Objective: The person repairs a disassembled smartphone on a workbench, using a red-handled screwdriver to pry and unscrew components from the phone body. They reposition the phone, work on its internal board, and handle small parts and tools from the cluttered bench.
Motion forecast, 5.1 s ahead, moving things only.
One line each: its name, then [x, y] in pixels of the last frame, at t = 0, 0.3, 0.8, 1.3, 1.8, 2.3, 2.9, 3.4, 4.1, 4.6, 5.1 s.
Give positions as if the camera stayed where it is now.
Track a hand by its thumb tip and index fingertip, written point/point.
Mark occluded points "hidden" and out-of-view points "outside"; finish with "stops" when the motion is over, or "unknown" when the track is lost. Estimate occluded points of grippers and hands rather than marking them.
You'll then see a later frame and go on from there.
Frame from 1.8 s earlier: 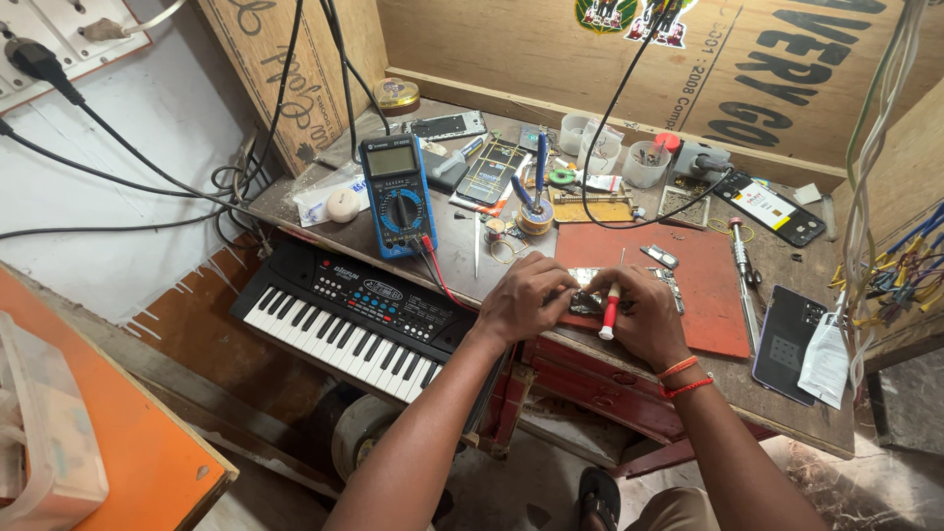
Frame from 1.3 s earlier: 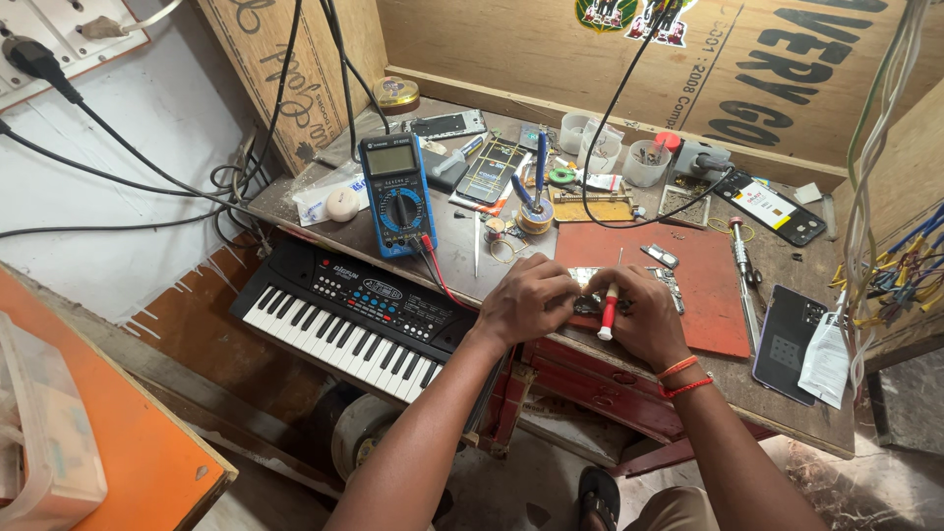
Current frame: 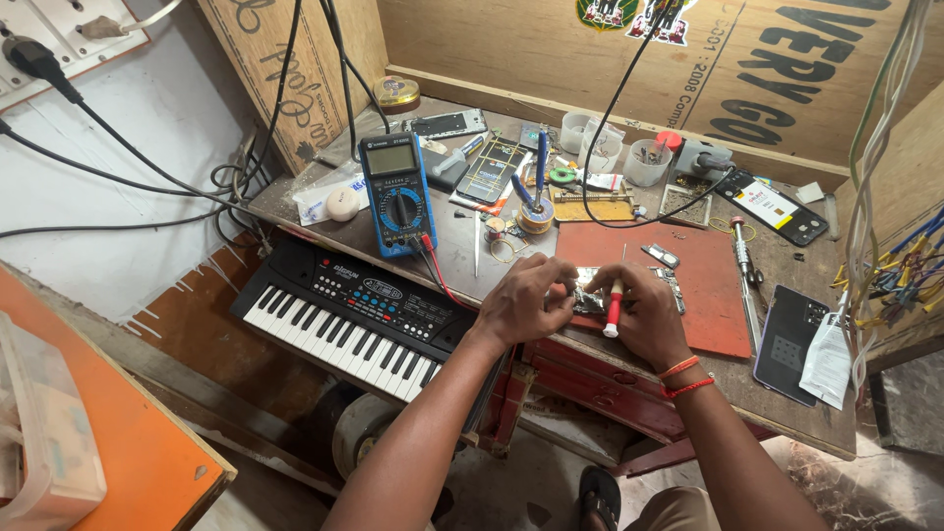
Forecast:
red-handled screwdriver: [615, 299] [611, 305] [600, 310] [596, 316] [655, 288] [630, 311] [625, 311] stops
right hand: [601, 297]/[598, 282] [598, 303]/[594, 288] [602, 309]/[591, 291] [602, 313]/[590, 296] [630, 278]/[615, 275] [607, 300]/[596, 296] stops

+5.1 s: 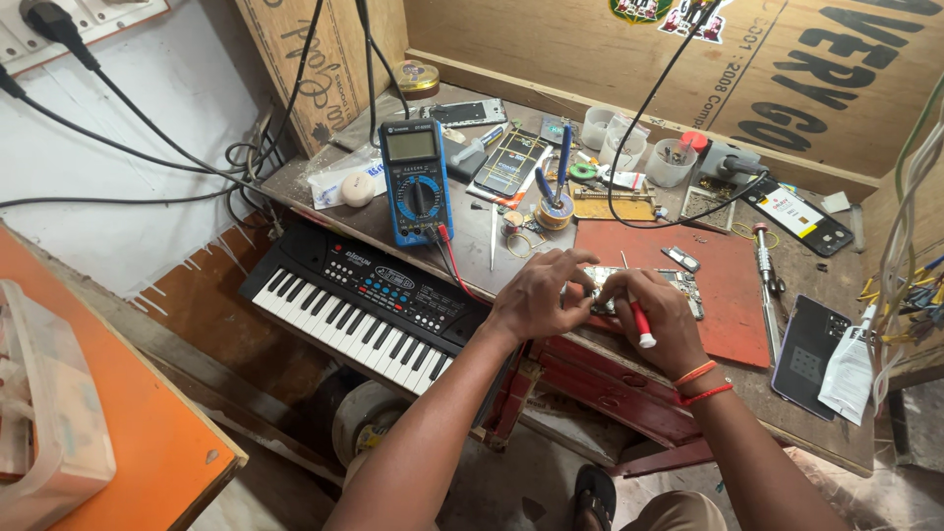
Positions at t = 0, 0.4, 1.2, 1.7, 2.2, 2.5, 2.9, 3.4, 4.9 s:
red-handled screwdriver: [637, 310] [658, 303] [638, 310] [645, 310] [653, 306] [660, 308] [659, 309] [659, 313] hidden
left hand: [587, 301]/[593, 259] [575, 293]/[587, 283] [580, 299]/[583, 302] [581, 299]/[581, 304] [580, 292]/[585, 291] outside/[790, 492] outside/[761, 509] outside [374, 485]/[427, 469]
right hand: [620, 299]/[611, 290] [635, 285]/[623, 284] [616, 294]/[610, 289] [622, 299]/[611, 291] [634, 288]/[624, 285] [642, 286]/[632, 283] [640, 288]/[630, 289] [641, 292]/[631, 294] unknown

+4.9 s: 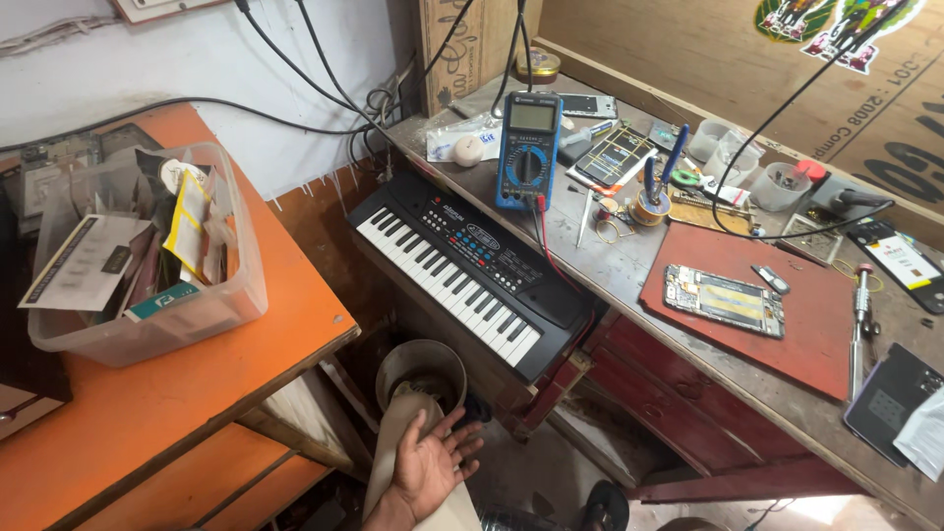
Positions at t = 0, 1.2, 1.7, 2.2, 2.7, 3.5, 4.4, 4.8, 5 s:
red-handled screwdriver: hidden hidden outside [628, 506] [806, 514] [684, 427] [787, 321] [758, 312] [769, 309]
left hand: [425, 405]/[471, 409] [440, 397]/[472, 407] [487, 425]/[480, 420] [588, 406]/[612, 404] [639, 403]/[622, 332] [585, 353]/[670, 367] [674, 303]/[670, 249] [683, 307]/[693, 241] [683, 304]/[695, 240]

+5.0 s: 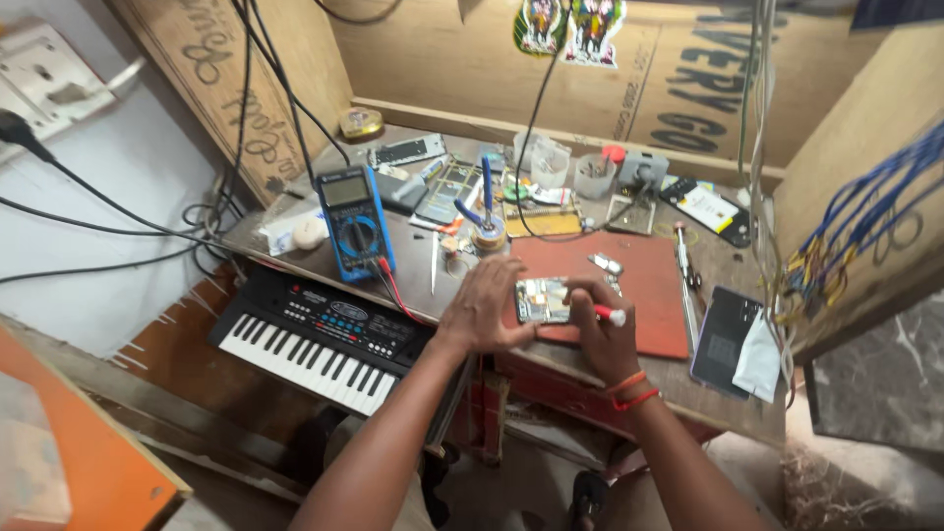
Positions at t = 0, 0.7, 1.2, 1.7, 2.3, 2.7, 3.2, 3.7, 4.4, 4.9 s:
red-handled screwdriver: [596, 308] [590, 307] [583, 310] [572, 298] [575, 286] [557, 293] [551, 298] [553, 303] [549, 308] [565, 300]
left hand: [534, 324]/[522, 264] [524, 330]/[518, 284] [526, 327]/[518, 283] [524, 328]/[517, 286] [526, 324]/[519, 278] [525, 318]/[523, 271] [521, 317]/[520, 270] [513, 312]/[514, 271] [507, 298]/[514, 269] [509, 297]/[512, 296]
right hand: [575, 289]/[566, 288] [568, 288]/[564, 294] [562, 293]/[556, 298] [548, 294]/[559, 286] [556, 280]/[547, 270] [549, 297]/[539, 289] [536, 319]/[533, 296] [543, 321]/[528, 303] [544, 313]/[526, 307] [535, 295]/[540, 295]

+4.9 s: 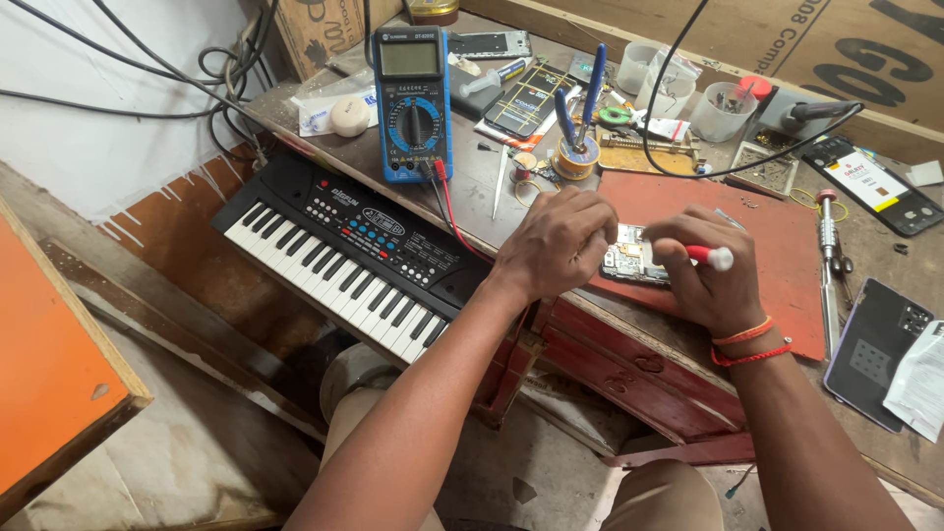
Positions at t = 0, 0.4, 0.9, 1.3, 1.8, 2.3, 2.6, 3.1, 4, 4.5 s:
red-handled screwdriver: [690, 251] [696, 249] [706, 249] [721, 244] [817, 218] [842, 199] [820, 177] [795, 188] [799, 188] [790, 174]
left hand: [600, 236]/[603, 235] [607, 250]/[610, 257] [605, 252]/[612, 256] [598, 241]/[618, 238] [632, 281]/[613, 197] [629, 273]/[610, 198] [626, 271]/[610, 197] [617, 265]/[616, 198] [596, 249]/[613, 203] [608, 229]/[616, 198]
right hand: [651, 236]/[650, 239] [662, 225]/[662, 239] [671, 219]/[669, 230] [691, 213]/[684, 224] [829, 180]/[773, 208] [818, 166]/[798, 168] [781, 194]/[788, 179] [758, 208]/[775, 191] [768, 199]/[780, 183] [744, 194]/[754, 171]

